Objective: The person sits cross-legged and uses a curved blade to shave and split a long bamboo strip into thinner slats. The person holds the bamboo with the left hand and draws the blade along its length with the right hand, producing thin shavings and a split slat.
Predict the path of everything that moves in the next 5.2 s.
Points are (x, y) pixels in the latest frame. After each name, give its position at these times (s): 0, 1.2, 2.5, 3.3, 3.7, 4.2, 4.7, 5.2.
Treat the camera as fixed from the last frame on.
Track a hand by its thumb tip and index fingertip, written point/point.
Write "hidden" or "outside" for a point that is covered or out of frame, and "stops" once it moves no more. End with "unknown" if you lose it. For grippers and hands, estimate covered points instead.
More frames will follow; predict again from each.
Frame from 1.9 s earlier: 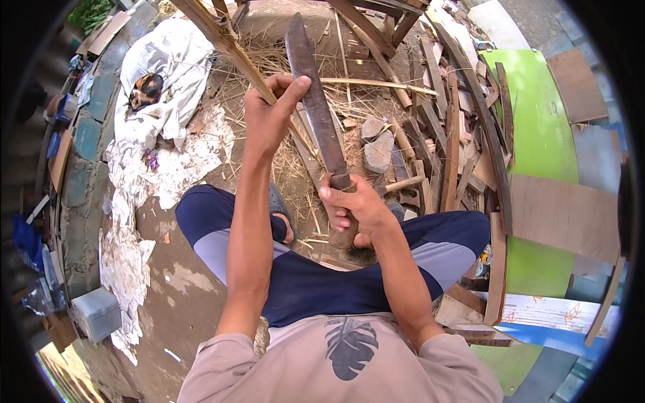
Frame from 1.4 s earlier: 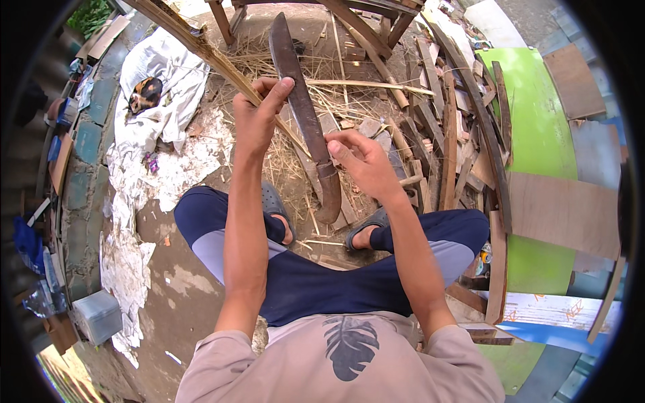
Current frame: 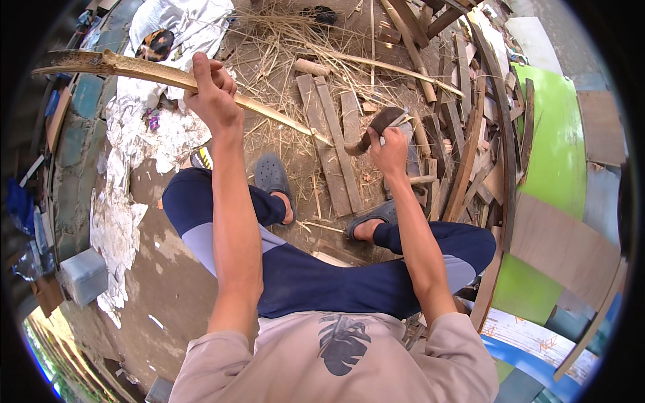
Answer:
curved machete with wooden handle: (379, 125) (395, 123) (378, 146) (453, 138) (459, 137) (408, 145) (378, 158) (377, 150)
long split bamboo strip: (202, 86) (205, 81) (225, 63) (234, 70) (235, 76) (227, 81) (228, 72) (230, 71)
left hand: (196, 53)/(220, 66) (204, 50)/(227, 68) (231, 35)/(248, 55) (248, 49)/(264, 63) (255, 56)/(265, 69) (240, 56)/(257, 72) (244, 49)/(260, 65) (241, 50)/(255, 65)
right hand: (372, 130)/(377, 135) (388, 126)/(393, 131) (373, 152)/(376, 153) (468, 128)/(453, 132) (475, 124)/(458, 128) (403, 141)/(405, 144) (375, 157)/(377, 158) (373, 154)/(376, 157)

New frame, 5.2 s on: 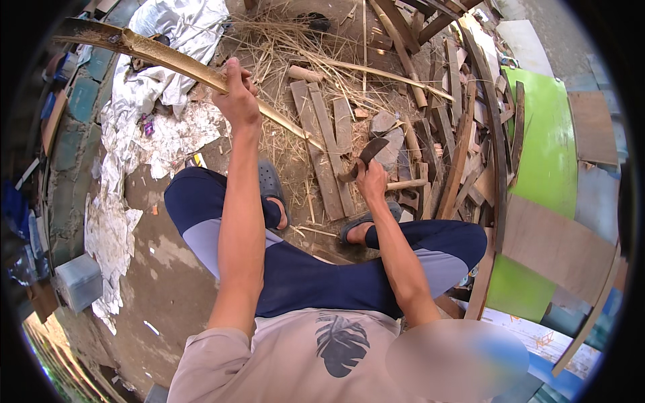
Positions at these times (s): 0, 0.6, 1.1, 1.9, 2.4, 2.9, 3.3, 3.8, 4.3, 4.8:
curved machete with wooden handle: (365, 157) (380, 151) (454, 142) (452, 108) (438, 102) (410, 102) (418, 94) (447, 119) (388, 142) (334, 154)
long split bamboo strip: (222, 84) (228, 81) (291, 86) (376, 94) (342, 86) (329, 94) (341, 95) (302, 83) (240, 115) (228, 118)
left hand: (233, 62)/(246, 78) (246, 59)/(256, 77) (325, 77)/(333, 97) (382, 167)/(382, 150) (374, 152)/(369, 143) (357, 136)/(366, 147) (366, 146)/(365, 131) (333, 93)/(336, 112) (263, 88)/(278, 106) (253, 95)/(261, 118)
right hand: (361, 161)/(364, 164) (375, 152)/(379, 157) (473, 127)/(457, 131) (472, 96)/(457, 105) (456, 90)/(443, 95) (420, 130)/(393, 131) (369, 146)/(365, 130) (407, 165)/(410, 159) (372, 176)/(371, 182) (332, 192)/(335, 193)

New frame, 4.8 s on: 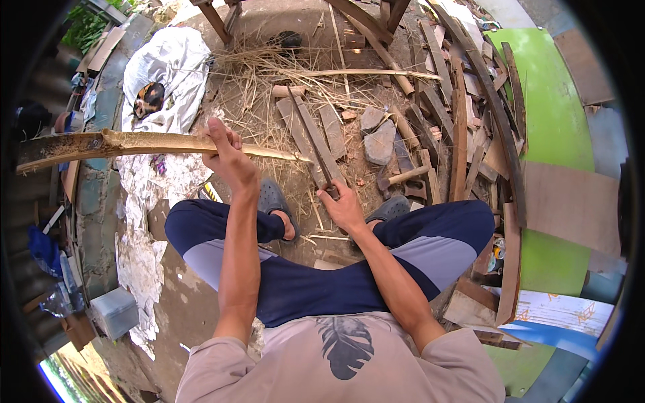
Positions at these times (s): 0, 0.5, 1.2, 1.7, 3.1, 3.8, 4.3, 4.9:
curved machete with wooden handle: (317, 156) (304, 169) (312, 184) (308, 178) (306, 177) (269, 171) (297, 176) (311, 176)
long split bamboo strip: (197, 144) (199, 141) (192, 142) (198, 127) (186, 138) (181, 142) (188, 134) (203, 118)
left hand: (211, 121)/(224, 138) (209, 123)/(224, 134) (209, 119)/(220, 140) (218, 109)/(234, 126) (195, 118)/(209, 137) (191, 120)/(202, 138) (197, 110)/(209, 133) (220, 100)/(234, 120)
right hand: (322, 193)/(326, 193) (313, 199)/(326, 205) (315, 202)/(327, 207) (310, 205)/(318, 213) (302, 199)/(307, 209) (292, 201)/(298, 201) (311, 200)/(315, 202) (306, 197)/(310, 204)

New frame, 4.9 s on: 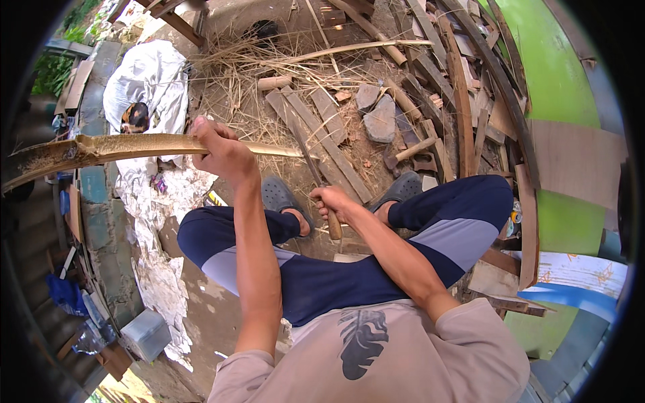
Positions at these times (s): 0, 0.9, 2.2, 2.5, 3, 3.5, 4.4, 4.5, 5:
curved machete with wooden handle: (313, 169) (316, 167) (325, 174) (325, 174) (324, 176) (318, 175) (286, 174) (330, 182) (326, 178)
long split bamboo strip: (183, 144) (194, 130) (188, 150) (187, 142) (191, 149) (186, 160) (181, 165) (180, 160) (185, 153)
left hand: (196, 119)/(217, 137) (209, 109)/(221, 129) (194, 121)/(208, 141) (202, 120)/(210, 138) (210, 126)/(216, 142) (196, 139)/(207, 156) (193, 143)/(201, 159) (193, 140)/(202, 156) (199, 131)/(206, 147)
right hand: (312, 192)/(317, 199) (315, 190)/(319, 196) (331, 187)/(339, 192) (319, 194)/(324, 200) (322, 191)/(328, 196) (320, 193)/(326, 195) (313, 200)/(319, 201) (330, 198)/(337, 199) (325, 198)/(328, 202)

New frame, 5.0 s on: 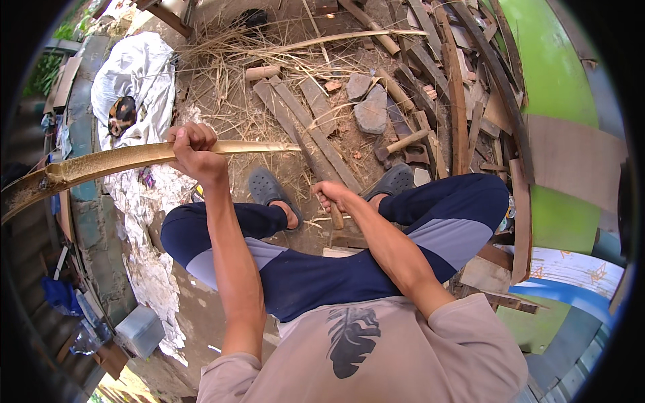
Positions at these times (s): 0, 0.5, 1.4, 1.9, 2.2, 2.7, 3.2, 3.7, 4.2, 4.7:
curved machete with wooden handle: (315, 171) (325, 175) (266, 170) (291, 164) (303, 172) (312, 168) (309, 171) (314, 178) (322, 175) (295, 167)
long split bamboo strip: (166, 152) (164, 155) (167, 178) (165, 176) (167, 170) (170, 167) (166, 163) (163, 165) (160, 159) (162, 173)
left hand: (180, 129)/(187, 145) (176, 131)/(183, 149) (177, 156)/(184, 167) (179, 153)/(185, 164) (180, 152)/(185, 163) (186, 144)/(192, 156) (181, 143)/(186, 156) (181, 139)/(186, 153) (175, 140)/(181, 152) (175, 154)/(181, 163)
right hand: (314, 191)/(317, 196) (330, 191)/(334, 196) (291, 192)/(298, 192) (301, 191)/(307, 191) (303, 188)/(309, 188) (317, 187)/(322, 187) (316, 188)/(322, 190) (322, 194)/(326, 196) (322, 195)/(323, 201) (304, 189)/(310, 192)

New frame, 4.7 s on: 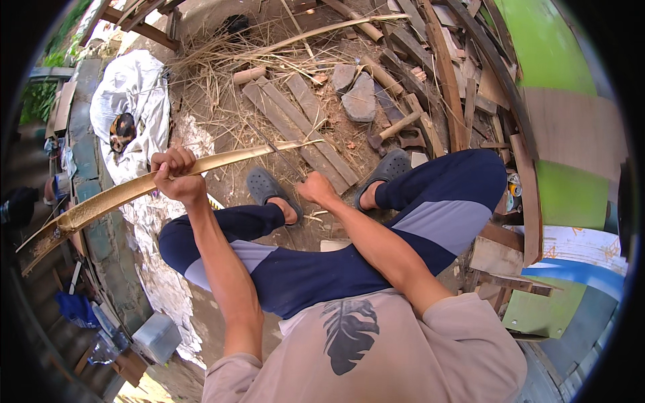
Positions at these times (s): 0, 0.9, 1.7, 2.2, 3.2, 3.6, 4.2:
curved machete with wooden handle: (287, 164) (300, 167) (249, 170) (257, 162) (240, 169) (255, 159) (298, 164)
long split bamboo strip: (154, 180) (166, 166) (161, 179) (166, 173) (162, 175) (154, 173) (154, 173)
left hand: (164, 162)/(171, 170) (159, 157)/(172, 133) (135, 193)/(170, 164) (136, 190)/(171, 164) (133, 185)/(169, 163) stops
right hand: (298, 184)/(305, 187) (303, 179)/(310, 179) (278, 196)/(286, 194) (278, 188)/(286, 190) (277, 193)/(285, 194) (286, 185)/(295, 186) (306, 179)/(314, 181)

